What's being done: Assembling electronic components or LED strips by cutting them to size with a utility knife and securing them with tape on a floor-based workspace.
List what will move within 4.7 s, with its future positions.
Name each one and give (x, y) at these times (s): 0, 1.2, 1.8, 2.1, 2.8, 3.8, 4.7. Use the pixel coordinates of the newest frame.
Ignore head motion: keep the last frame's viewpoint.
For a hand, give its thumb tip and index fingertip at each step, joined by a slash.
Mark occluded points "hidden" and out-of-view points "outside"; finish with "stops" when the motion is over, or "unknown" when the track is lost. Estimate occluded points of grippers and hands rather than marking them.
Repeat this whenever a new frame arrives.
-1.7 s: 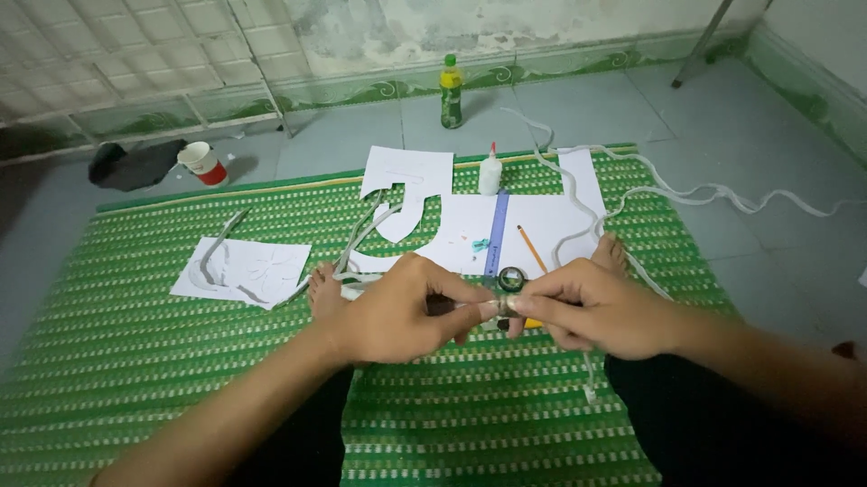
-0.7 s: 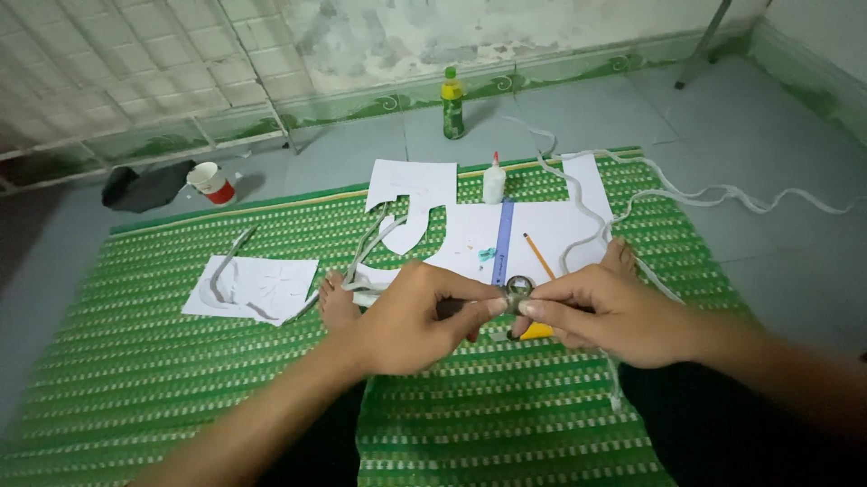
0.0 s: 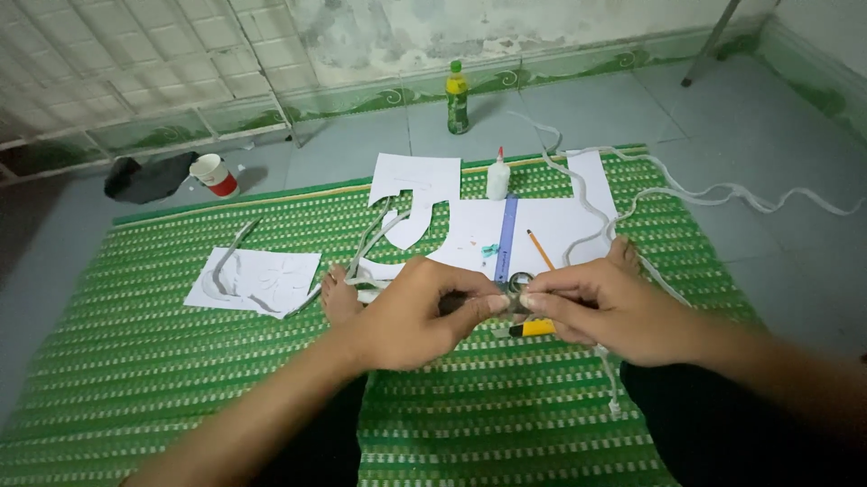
white power cord with connector and plug: (601, 352) (585, 345) (583, 353) (583, 350) (577, 302) (585, 349) (596, 367)
left hand: (490, 297)/(504, 317) (490, 288)/(506, 312) (491, 287)/(489, 320) (497, 285)/(490, 312) (492, 279)/(491, 314) (491, 282)/(496, 318) (490, 298)/(482, 339)
right hand: (543, 298)/(514, 313) (540, 287)/(525, 312) (539, 282)/(533, 322) (532, 285)/(538, 335) (534, 280)/(537, 318) (536, 274)/(543, 329) (528, 305)/(542, 331)

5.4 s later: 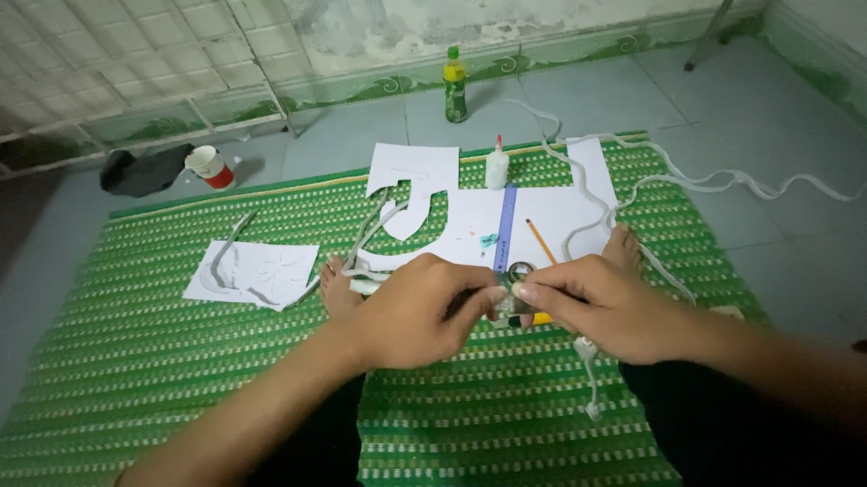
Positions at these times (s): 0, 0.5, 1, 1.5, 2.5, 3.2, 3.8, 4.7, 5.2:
short white LED strip: (359, 275) (357, 275) (354, 273) (353, 275) (366, 263) outside (442, 358) (442, 311) (440, 306)
white power cord with connector and plug: (585, 348) (579, 344) (569, 334) (578, 329) (623, 276) outside outside (743, 422) (726, 412)
small two-pin connector: hidden hidden hidden hidden hidden (732, 367) (630, 303) (587, 309) (579, 315)
left hand: (493, 288)/(488, 320) (487, 280)/(484, 308) (483, 269)/(485, 285) (482, 268)/(485, 299) (506, 285)/(499, 321) (671, 406)/(649, 417) (586, 319)/(602, 306) (560, 311)/(559, 306) (557, 308)/(556, 311)
right hand: (532, 278)/(549, 334) (528, 308)/(524, 314) (532, 294)/(520, 270) (536, 293)/(519, 254) (581, 316)/(552, 272) (772, 418)/(761, 353) (781, 285)/(741, 327) (623, 317)/(629, 361) (612, 320)/(590, 330)

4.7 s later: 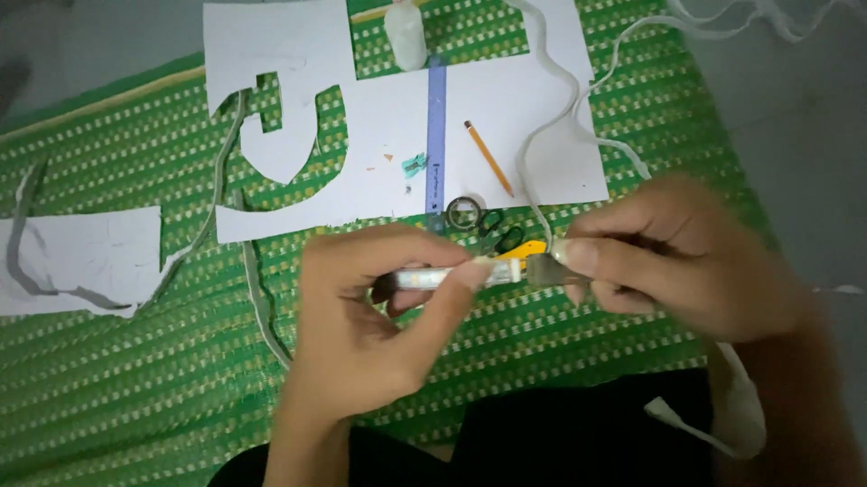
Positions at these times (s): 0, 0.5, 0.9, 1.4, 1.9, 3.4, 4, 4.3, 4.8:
short white LED strip: (271, 338) (279, 314) (290, 311) (295, 298) (298, 295) (308, 289) (305, 291) (303, 293) (383, 368)
white power cord with connector and plug: (740, 406) (720, 393) (697, 402) (678, 415) (688, 414) (679, 423) (679, 422) (683, 418) (672, 421)
small two-pin connector: (516, 271) (508, 260) (492, 261) (484, 257) (486, 267) (475, 269) (474, 269) (474, 273) (471, 276)
left hand: (475, 278)/(471, 275) (473, 263)/(472, 272) (462, 260)/(461, 269) (456, 265)/(454, 255) (457, 270)/(453, 294) (448, 265)/(428, 303) (449, 272)/(443, 307) (449, 274)/(437, 310) (444, 276)/(444, 309)
right hand: (571, 255)/(580, 312) (555, 254)/(527, 267) (522, 257)/(519, 301) (514, 247)/(512, 291) (516, 263)/(501, 289) (495, 262)/(513, 309) (494, 259)/(507, 303) (497, 263)/(505, 305) (492, 266)/(496, 307)

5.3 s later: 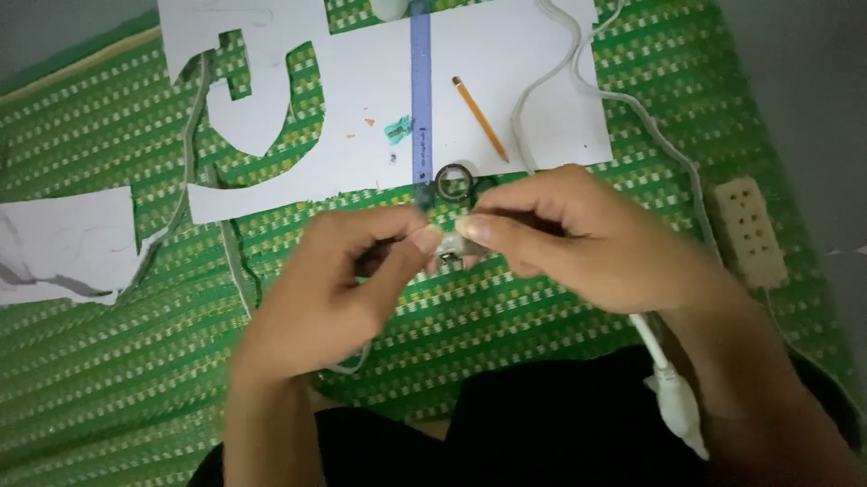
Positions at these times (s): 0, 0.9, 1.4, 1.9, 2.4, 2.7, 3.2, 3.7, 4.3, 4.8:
short white LED strip: (352, 368) (342, 372) (324, 337) (306, 331) stops
white power cord with connector and plug: (676, 399) (551, 380) (669, 195) (538, 255) (537, 252) (501, 225) stops
long wavy white LED strip: (570, 24) (570, 24) (570, 24) (570, 24) (570, 24) (570, 24) (523, 2) outside hidden outside
small two-pin connector: (457, 243) (447, 231) (453, 197) (458, 167) hidden hidden hidden hidden (448, 197) (465, 201)
left hand: (428, 247)/(424, 285) (435, 231)/(432, 270) (240, 197)/(242, 178) (451, 198)/(458, 159) (424, 167)/(443, 189) (390, 155)/(430, 196) (406, 164)/(444, 203) (429, 163)/(485, 159) (426, 170)/(468, 198) (444, 180)/(470, 206)
right hand: (473, 233)/(468, 268) (457, 230)/(458, 247) (711, 60)/(704, 82) (472, 184)/(485, 210) (486, 132)/(468, 195) (512, 133)/(516, 143) (522, 181)/(538, 184) (492, 127)/(495, 93) (488, 159)/(429, 161) (571, 123)/(560, 211)

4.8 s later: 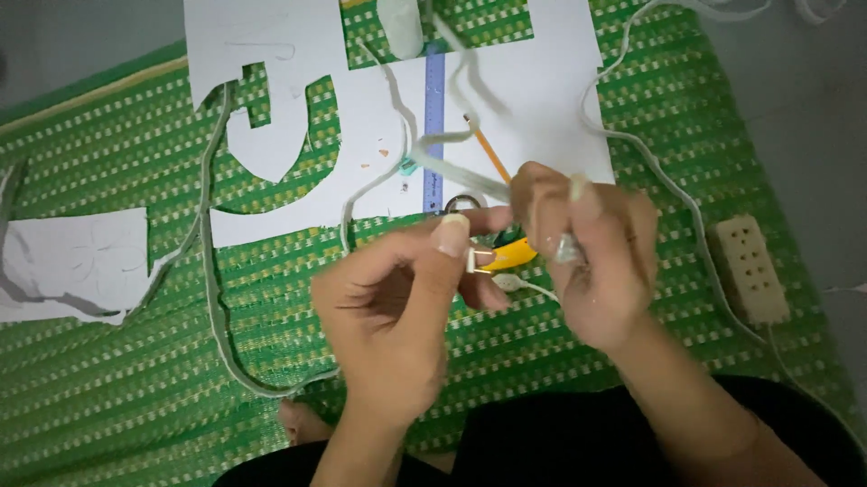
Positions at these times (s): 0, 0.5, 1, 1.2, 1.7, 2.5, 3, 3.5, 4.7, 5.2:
long wavy white LED strip: (455, 74) (441, 87) (441, 95) (431, 102) (434, 107) (459, 101) (488, 101) (476, 115) (482, 137) (464, 145)
small two-pin connector: (474, 261) (488, 258) (472, 230) (479, 252) (478, 247) (475, 237) (446, 218) (439, 216) hidden hidden
left hand: (454, 241)/(478, 265) (474, 245)/(486, 240) (440, 224)/(474, 220) (470, 238)/(482, 223) (472, 236)/(469, 226) (447, 236)/(458, 236) (418, 217)/(437, 215) (412, 202)/(431, 209) (376, 188)/(389, 192) (381, 190)/(395, 190)
right hand: (580, 192)/(567, 270) (568, 238)/(542, 273) (490, 216)/(477, 232) (488, 223)/(481, 243) (488, 213)/(477, 241) (567, 208)/(590, 156) (570, 204)/(622, 173) (477, 241)/(500, 204) (464, 293)/(444, 234) (458, 281)/(497, 263)

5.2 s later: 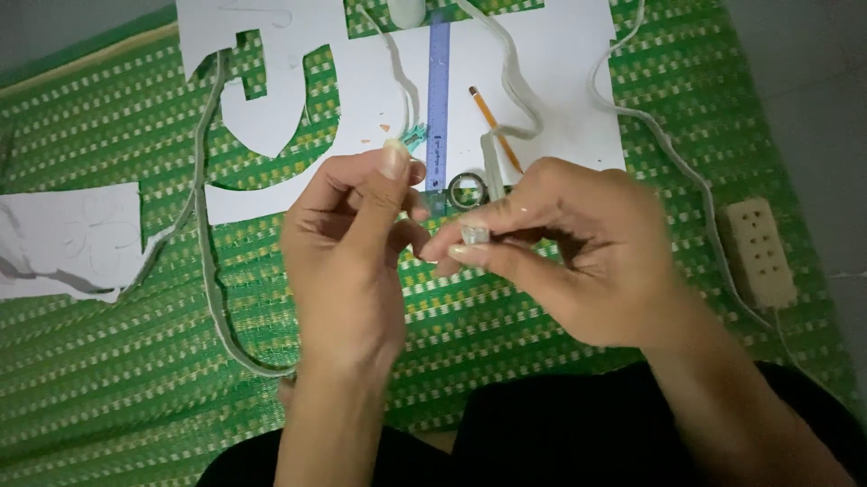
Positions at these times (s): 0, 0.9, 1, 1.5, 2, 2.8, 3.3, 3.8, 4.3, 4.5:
long wavy white LED strip: (509, 74) (509, 80) (508, 80) (507, 85) (501, 85) (489, 84) (511, 87) (503, 71) (460, 48) (455, 61)
left hand: (389, 166)/(402, 167) (429, 193)/(433, 192) (430, 179)/(438, 196) (428, 188)/(431, 192) (425, 198)/(425, 199) (417, 179)/(422, 186) (394, 169)/(404, 184) (394, 155)/(406, 176) (492, 219)/(487, 220) (534, 248)/(525, 254)
right hand: (467, 263)/(509, 244) (437, 252)/(436, 218) (434, 253)/(437, 214) (427, 260)/(408, 208) (422, 265)/(381, 222) (413, 261)/(391, 203) (308, 386)/(292, 366) unknown

